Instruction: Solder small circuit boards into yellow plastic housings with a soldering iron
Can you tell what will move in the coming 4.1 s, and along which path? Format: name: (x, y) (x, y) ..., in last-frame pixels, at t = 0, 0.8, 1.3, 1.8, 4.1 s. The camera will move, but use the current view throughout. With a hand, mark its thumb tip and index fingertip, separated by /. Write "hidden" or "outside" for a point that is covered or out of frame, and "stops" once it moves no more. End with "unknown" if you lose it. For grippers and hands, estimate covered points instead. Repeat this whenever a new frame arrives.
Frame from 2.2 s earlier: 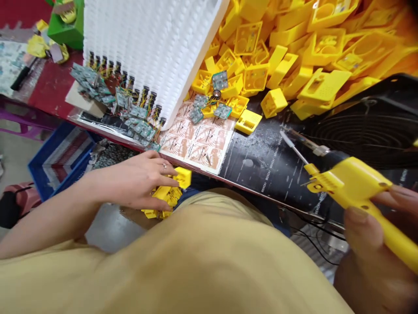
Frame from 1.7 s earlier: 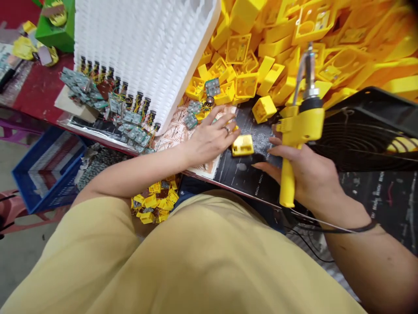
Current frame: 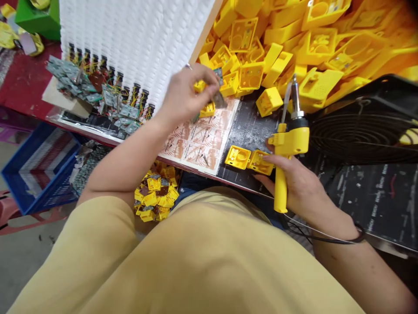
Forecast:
yellow soldering iron: (289, 142) hidden hidden (310, 190) (301, 146)
small green wired circuit board: (219, 100) hidden hidden hidden (225, 149)
small green wired circuit board: (217, 77) (206, 112) stops
left hand: (221, 87)/(219, 93) (228, 155)/(229, 157) (228, 156)/(228, 158) (230, 153)/(231, 156) (213, 145)/(206, 146)

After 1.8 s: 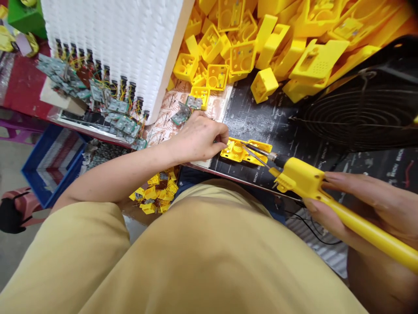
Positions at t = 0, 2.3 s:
yellow soldering iron: (300, 179) (291, 131)
left hand: (221, 144)/(222, 147) (201, 136)/(196, 138)
right hand: (299, 200)/(323, 172) (257, 162)/(259, 153)

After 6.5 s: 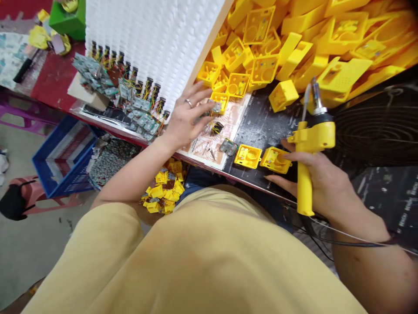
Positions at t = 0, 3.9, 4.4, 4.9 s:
yellow soldering iron: (312, 138) (316, 191) (323, 172) (330, 152)
small yellow plastic housing: (276, 160) (259, 159) stops
left hand: (212, 118)/(213, 108) (249, 147)/(247, 150) (248, 147)/(249, 149) (250, 119)/(246, 110)
right hand: (269, 177)/(283, 159) (321, 214)/(319, 208) unknown

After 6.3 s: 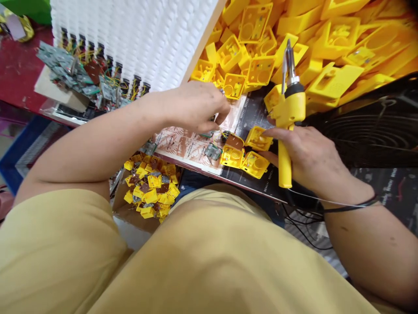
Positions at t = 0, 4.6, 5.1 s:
small yellow plastic housing: (259, 138) (255, 147) (255, 147)
left hand: (215, 123)/(217, 125) (249, 138)/(246, 139) (266, 95)/(273, 100)

